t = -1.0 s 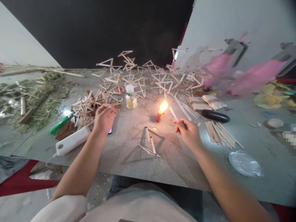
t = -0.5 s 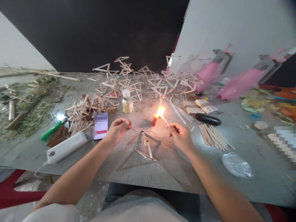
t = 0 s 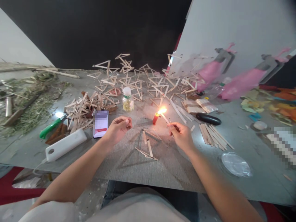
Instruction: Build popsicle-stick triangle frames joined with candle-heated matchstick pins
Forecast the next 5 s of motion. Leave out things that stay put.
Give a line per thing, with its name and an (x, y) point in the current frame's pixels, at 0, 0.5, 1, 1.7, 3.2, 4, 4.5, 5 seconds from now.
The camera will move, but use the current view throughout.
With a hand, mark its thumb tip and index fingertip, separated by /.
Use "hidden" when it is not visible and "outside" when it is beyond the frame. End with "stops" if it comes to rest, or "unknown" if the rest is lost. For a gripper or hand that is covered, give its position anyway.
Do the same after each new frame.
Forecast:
white glue stick: (166, 119) (166, 119) (166, 120) (166, 119) (166, 118) (172, 118) (186, 129) (188, 158)
left hand: (128, 121)/(127, 121) (129, 122)/(128, 122) (130, 122)/(129, 123) (133, 125)/(132, 125) (135, 130)/(134, 130) (125, 127)/(125, 126) (133, 155)/(136, 151) (142, 155)/(145, 156)
right hand: (169, 124)/(167, 128) (169, 125)/(168, 128) (169, 125)/(168, 128) (169, 124)/(168, 128) (169, 124)/(167, 127) (176, 124)/(174, 127) (190, 139)/(186, 138) (191, 174)/(191, 168)

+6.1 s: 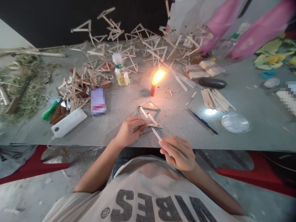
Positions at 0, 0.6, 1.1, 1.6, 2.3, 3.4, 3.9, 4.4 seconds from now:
white glue stick: (156, 134) (157, 131) (157, 133) (158, 132) (183, 120) (183, 150) (187, 124) (186, 129)
popsicle-stick triangle frame: (149, 117) (149, 116) (149, 117) (148, 117) (148, 116) (153, 129) (157, 124) (158, 120)
left hand: (146, 125)/(149, 126) (145, 124)/(148, 126) (145, 125)/(148, 126) (146, 125)/(148, 126) (145, 125)/(148, 126) (144, 146)/(143, 142) (149, 129)/(149, 128) (148, 126)/(149, 125)
right hand: (163, 149)/(159, 142) (163, 142)/(159, 140) (162, 143)/(157, 143) (162, 142)/(158, 143) (180, 132)/(178, 130) (176, 155)/(175, 154) (175, 127)/(177, 127) (175, 129)/(176, 130)

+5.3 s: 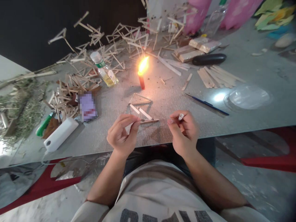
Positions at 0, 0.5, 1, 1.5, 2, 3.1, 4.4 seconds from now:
white glue stick: (181, 117) (180, 118) (179, 119) (177, 121) (176, 121) (175, 123) (155, 134)
popsicle-stick triangle frame: (142, 110) (142, 112) (141, 111) (140, 111) (140, 112) (142, 112) (136, 113)
right hand: (170, 119)/(172, 122) (169, 121)/(171, 122) (169, 121)/(170, 122) (168, 121)/(168, 122) (168, 121)/(168, 123) (168, 123)/(169, 122) (161, 143)/(156, 139)

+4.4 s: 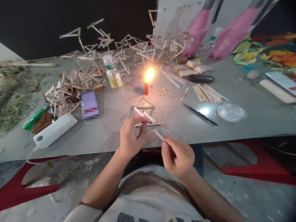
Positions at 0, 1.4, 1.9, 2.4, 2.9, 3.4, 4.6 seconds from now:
white glue stick: (159, 135) (158, 130) stops
left hand: (144, 124)/(146, 122) (144, 124)/(147, 122) (145, 125)/(143, 128) (145, 125)/(140, 131) stops
right hand: (164, 144)/(160, 140) (162, 139)/(158, 141) (165, 134)/(161, 144) (166, 130)/(165, 148) (164, 132)/(158, 140) (162, 134)/(160, 141) (163, 131)/(162, 138)

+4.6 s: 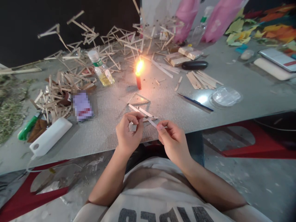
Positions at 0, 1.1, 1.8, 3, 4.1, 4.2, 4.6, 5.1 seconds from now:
white glue stick: (153, 123) (156, 123) (181, 93) (160, 81) (167, 86) stops
left hand: (140, 119)/(136, 126) (140, 120)/(137, 125) (140, 123)/(139, 121) (150, 123)/(148, 116) (150, 124)/(147, 118) (151, 125)/(146, 117) (151, 122)/(146, 117) (148, 121)/(145, 117)
right hand: (157, 124)/(158, 131) (164, 121)/(160, 131) (179, 96)/(177, 97) (161, 80)/(159, 83) (150, 121)/(152, 121) stops

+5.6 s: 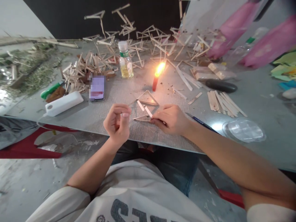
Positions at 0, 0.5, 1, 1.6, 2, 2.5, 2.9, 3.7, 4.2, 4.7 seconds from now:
left hand: (128, 113)/(131, 115) (136, 115)/(138, 118) (139, 116)/(140, 116) (136, 114)/(138, 115) (139, 114)/(142, 116) (146, 119)/(144, 114) (148, 120)/(144, 119) (148, 119)/(148, 114) (149, 118)/(149, 116) (147, 120)/(148, 116)

